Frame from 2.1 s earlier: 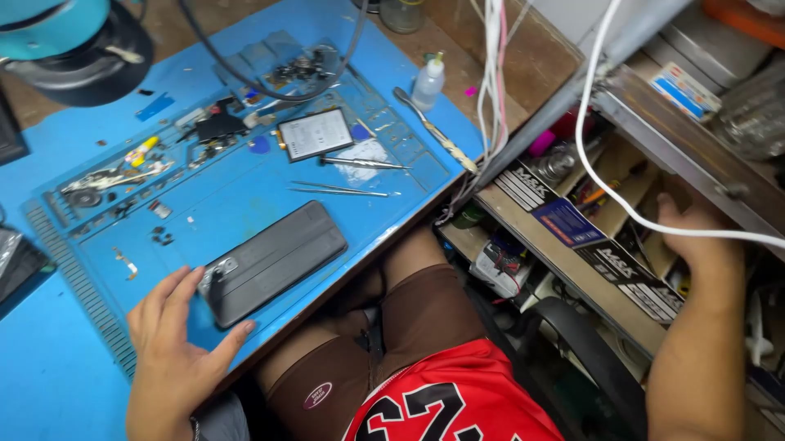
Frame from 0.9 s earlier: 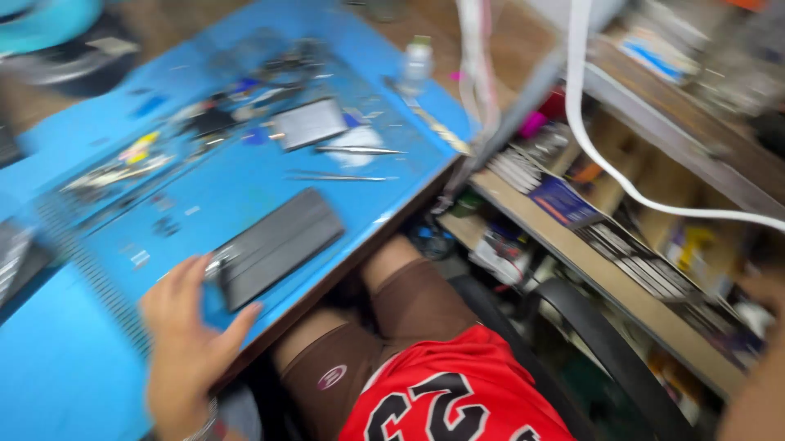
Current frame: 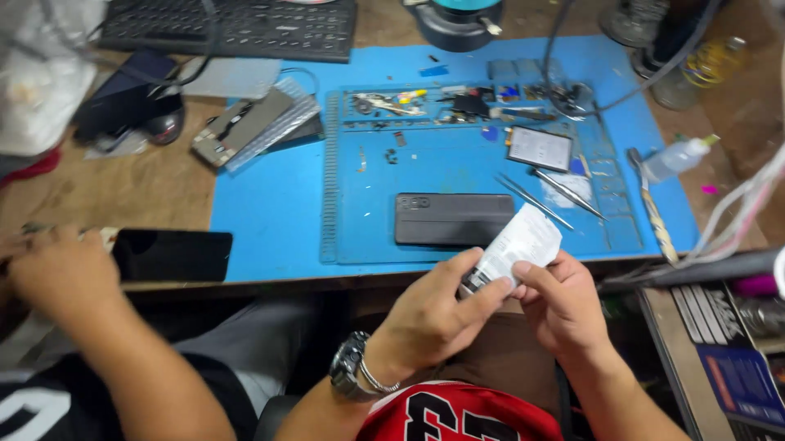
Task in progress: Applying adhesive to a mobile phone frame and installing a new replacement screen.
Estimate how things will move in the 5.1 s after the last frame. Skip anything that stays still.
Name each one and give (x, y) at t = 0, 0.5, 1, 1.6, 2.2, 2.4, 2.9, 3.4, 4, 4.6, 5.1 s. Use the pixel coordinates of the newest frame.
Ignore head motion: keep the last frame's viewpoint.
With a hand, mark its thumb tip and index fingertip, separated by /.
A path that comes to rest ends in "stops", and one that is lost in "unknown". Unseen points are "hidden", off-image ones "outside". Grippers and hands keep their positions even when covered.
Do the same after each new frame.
white and black adhesive tube: (515, 251) (480, 229) (484, 166) (476, 170) (481, 168) (497, 160) (497, 163) (486, 171) (457, 190) (449, 191) (446, 192)
small white tube cap: hidden hidden (426, 177) (425, 173) (414, 172) (414, 158) (397, 176) stops
left hand: (498, 310)/(505, 281) (452, 235)/(458, 217) (432, 177)/(435, 175) (426, 166)/(423, 182) (408, 161)/(407, 188) (407, 155)/(407, 173) (399, 178)/(398, 169) (410, 246)/(402, 174) (409, 252)/(402, 192) stops
right hand: (522, 266)/(520, 254) (497, 257)/(477, 224) (483, 182)/(480, 163) (474, 179)/(472, 166) (484, 173)/(484, 161) (495, 168)/(496, 156) (491, 169)/(494, 159) (480, 177)/(483, 165) (450, 194)/(459, 191) (441, 197)/(451, 195) (441, 198)/(448, 194)

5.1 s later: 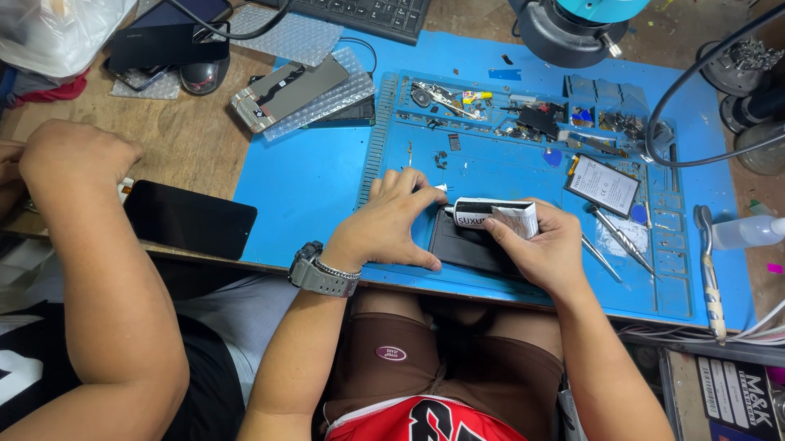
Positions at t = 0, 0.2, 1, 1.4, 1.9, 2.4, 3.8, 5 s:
white and black adhesive tube: (494, 217) (495, 218) (492, 227) (492, 232) (491, 239) (489, 247) (496, 251) (521, 252)
right hand: (487, 222)/(496, 219) (489, 223)/(496, 219) (489, 236)/(494, 230) (488, 241)/(494, 237) (485, 247)/(492, 243) (485, 256)/(491, 252) (487, 258)/(490, 252) (514, 262)/(516, 257)

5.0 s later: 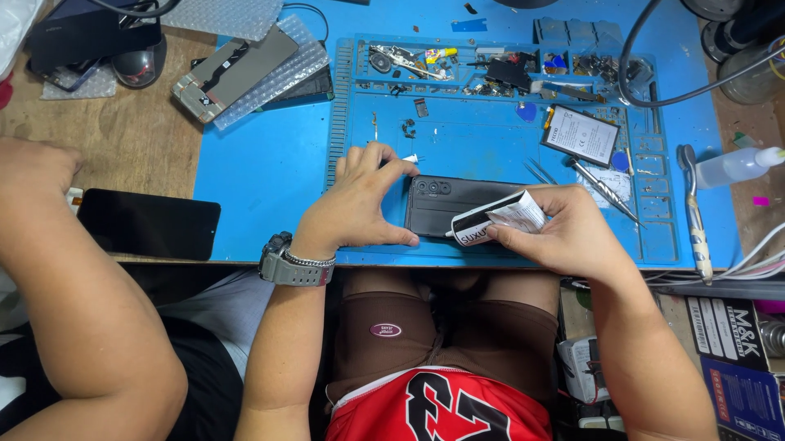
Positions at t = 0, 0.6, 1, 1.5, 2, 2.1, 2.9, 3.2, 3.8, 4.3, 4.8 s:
white and black adhesive tube: (495, 218) (493, 218) (482, 215) (495, 216) (511, 217) (512, 217) (538, 221) (545, 221) (560, 225) (578, 228) (587, 230)
right hand: (490, 230)/(491, 224) (489, 232)/(488, 221) (474, 226)/(474, 217) (493, 229)/(494, 220) (509, 234)/(508, 222) (511, 234)/(510, 222) (535, 232)/(532, 222) (543, 233)/(543, 226) (554, 235)/(570, 241) (572, 240)/(584, 241) (582, 241)/(592, 241)

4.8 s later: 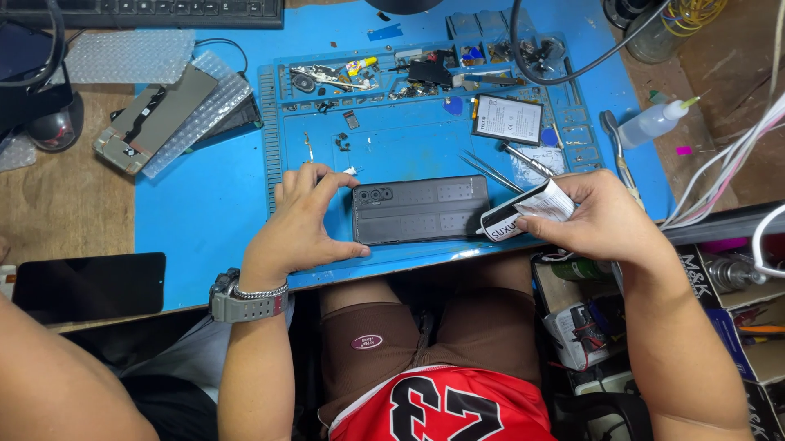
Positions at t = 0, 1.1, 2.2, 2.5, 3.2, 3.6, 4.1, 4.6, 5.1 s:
white and black adhesive tube: (525, 211) (543, 209) (544, 197) (542, 192) (540, 180) (539, 174) (535, 152) (409, 178) (401, 178)
right hand: (522, 222)/(531, 220) (539, 221)/(543, 218) (538, 209)/(543, 204) (536, 203)/(548, 204) (532, 192)/(541, 190) (532, 186)/(541, 186) (527, 161)/(538, 157) (408, 188)/(408, 176) (401, 188)/(398, 176)

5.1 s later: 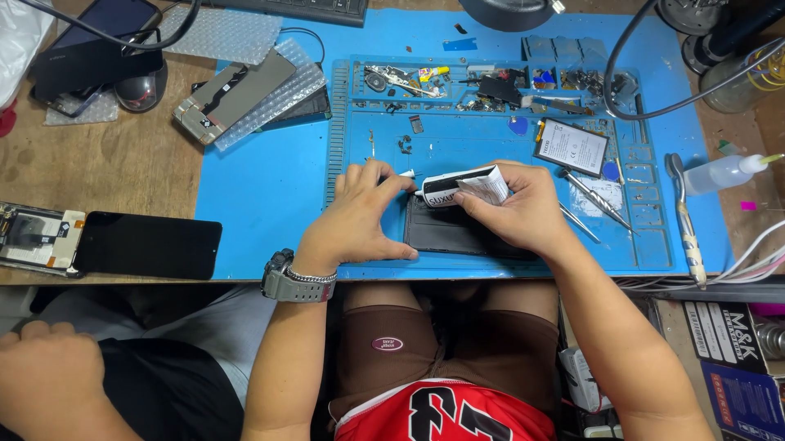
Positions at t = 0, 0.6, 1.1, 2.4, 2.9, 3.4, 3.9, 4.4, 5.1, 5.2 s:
white and black adhesive tube: (465, 187) (468, 186) (470, 186) (491, 190) (502, 192) (512, 194) (523, 195) (535, 194) (549, 195) (552, 195)
right hand: (463, 197)/(462, 185) (467, 195)/(466, 184) (469, 196)/(470, 188) (489, 198)/(493, 191) (497, 200)/(503, 191) (509, 202)/(514, 195) (521, 203)/(527, 193) (534, 203)/(541, 190) (548, 204)/(555, 189) (550, 205)/(557, 191)

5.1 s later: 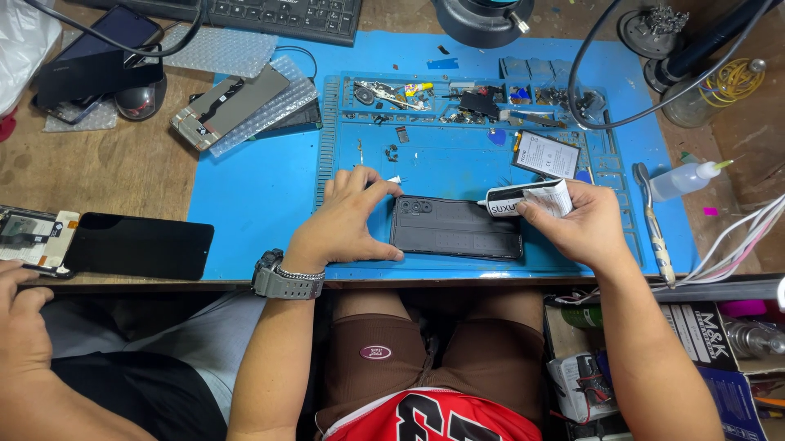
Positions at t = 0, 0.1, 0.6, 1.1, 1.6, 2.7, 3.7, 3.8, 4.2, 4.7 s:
white and black adhesive tube: (527, 200) (530, 200) (535, 202) (539, 196) (540, 200) (554, 195) (565, 200) (566, 200) (566, 205) (575, 197)
right hand: (526, 208)/(533, 195) (528, 209)/(534, 196) (534, 207)/(548, 213) (535, 202)/(543, 200) (534, 204)/(539, 203) (554, 206)/(564, 198) (561, 209)/(573, 194) (561, 208)/(573, 196) (564, 214)/(573, 205) (573, 210)/(584, 202)

